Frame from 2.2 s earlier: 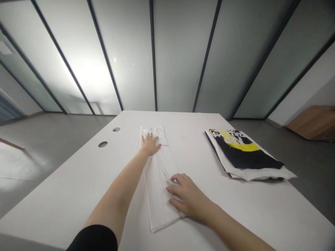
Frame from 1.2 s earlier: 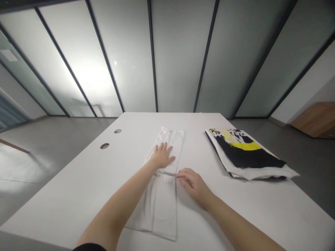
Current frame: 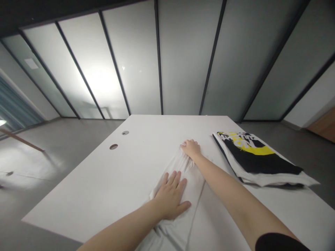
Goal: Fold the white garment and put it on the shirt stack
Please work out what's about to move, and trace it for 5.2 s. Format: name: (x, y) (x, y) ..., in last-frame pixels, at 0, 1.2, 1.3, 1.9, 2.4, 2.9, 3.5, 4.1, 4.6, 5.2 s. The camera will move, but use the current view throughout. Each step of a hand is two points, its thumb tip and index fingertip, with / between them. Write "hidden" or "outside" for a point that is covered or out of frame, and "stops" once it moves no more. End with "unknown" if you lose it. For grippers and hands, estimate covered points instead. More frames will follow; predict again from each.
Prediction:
white garment: (181, 192) (180, 193) (180, 192) (175, 182) (175, 175) (174, 174) (177, 154) (176, 152) (177, 154) (178, 154)
left hand: (191, 205)/(186, 181) (187, 198)/(183, 191) (184, 195)/(182, 195) (183, 191)/(179, 176) (181, 193)/(178, 176) (180, 198)/(177, 181) (181, 188)/(178, 174) (178, 195)/(180, 192) (179, 195)/(177, 193) (178, 194)/(176, 194)
right hand: (181, 145)/(184, 143) (181, 162)/(181, 154) (178, 168)/(178, 159) (175, 154)/(174, 148) (175, 147)/(172, 143) (169, 159)/(172, 150) (173, 142)/(173, 141) (180, 176)/(176, 167) (188, 192)/(189, 195) (187, 195)/(187, 197)

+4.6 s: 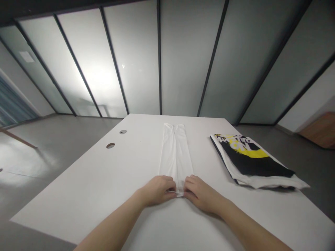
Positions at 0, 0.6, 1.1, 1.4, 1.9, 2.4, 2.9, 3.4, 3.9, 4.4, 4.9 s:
white garment: (175, 155) (176, 155) (176, 164) (177, 175) (178, 191) (178, 202) (178, 209) (180, 218) (179, 217) (179, 212) (177, 170)
left hand: (176, 196)/(174, 194) (175, 194)/(173, 194) (175, 194)/(175, 190) (178, 198)/(176, 199) (178, 191)/(176, 191) (175, 184)/(176, 186) (168, 176)/(170, 176) (159, 172)/(160, 167) (158, 173)/(158, 172) (166, 160)/(165, 163) (162, 132)/(159, 135)
right hand: (184, 192)/(186, 195) (184, 196)/(183, 197) (184, 190)/(179, 187) (182, 194)/(181, 196) (181, 191)/(180, 193) (182, 188)/(180, 190) (185, 181)/(181, 181) (192, 173)/(189, 167) (192, 179)/(191, 172) (185, 161)/(187, 161) (186, 137)/(189, 137)

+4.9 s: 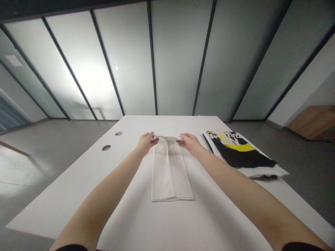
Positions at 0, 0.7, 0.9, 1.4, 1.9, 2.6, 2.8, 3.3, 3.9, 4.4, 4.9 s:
white garment: (171, 167) (171, 169) (170, 170) (170, 159) (170, 165) (171, 164) (171, 164) (171, 165) (171, 168) (171, 168) (171, 159)
left hand: (155, 132)/(152, 136) (159, 170)/(155, 161) (160, 177)/(157, 169) (159, 162)/(158, 158) (160, 170)/(161, 166) (159, 162)/(159, 162) (160, 162)/(162, 164) (159, 164)/(162, 164) (162, 169)/(157, 167) (161, 176)/(159, 167) (160, 170)/(159, 163)
right hand: (178, 135)/(181, 136) (185, 169)/(185, 166) (182, 179)/(182, 174) (181, 163)/(180, 160) (180, 170)/(180, 168) (185, 164)/(184, 163) (185, 166)/(184, 164) (182, 168)/(182, 167) (179, 175)/(180, 169) (178, 176)/(178, 169) (183, 173)/(182, 166)

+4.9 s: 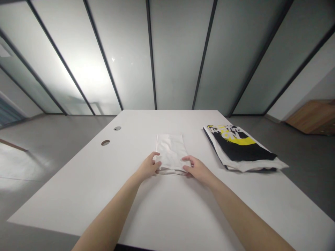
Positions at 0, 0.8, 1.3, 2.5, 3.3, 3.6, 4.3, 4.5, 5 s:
white garment: (172, 153) (172, 155) (172, 157) (176, 197) (176, 201) (176, 201) (176, 200) (176, 195) (176, 194)
left hand: (161, 164)/(160, 157) (158, 165)/(158, 165) (161, 179)/(163, 178) (169, 170)/(172, 162) (163, 164)/(159, 156) (157, 161)/(158, 160) (162, 160)/(156, 161) (161, 157)/(156, 156) (163, 159)/(160, 157)
right hand: (184, 167)/(183, 160) (188, 167)/(187, 166) (182, 177)/(181, 178) (174, 172)/(170, 167) (181, 165)/(182, 156) (184, 162)/(183, 161) (185, 162)/(188, 160) (187, 160)/(187, 154) (185, 157)/(183, 155)

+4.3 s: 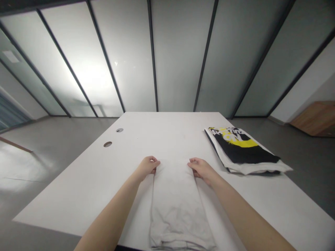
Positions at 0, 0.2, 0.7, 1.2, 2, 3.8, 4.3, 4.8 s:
white garment: (177, 202) (177, 197) (177, 196) (172, 191) (176, 173) (231, 142) stops
left hand: (163, 162)/(157, 163) (162, 159)/(157, 158) (164, 161)/(161, 159) (159, 157)/(158, 152) (149, 167)/(147, 163) (161, 164)/(162, 165) (158, 161)/(159, 157) (163, 165)/(159, 154)
right hand: (186, 164)/(189, 162) (188, 162)/(188, 156) (186, 159)/(184, 156) (183, 173)/(183, 175) (195, 161)/(193, 160) (246, 141)/(235, 134) (221, 147)/(222, 136) (172, 167)/(170, 158)

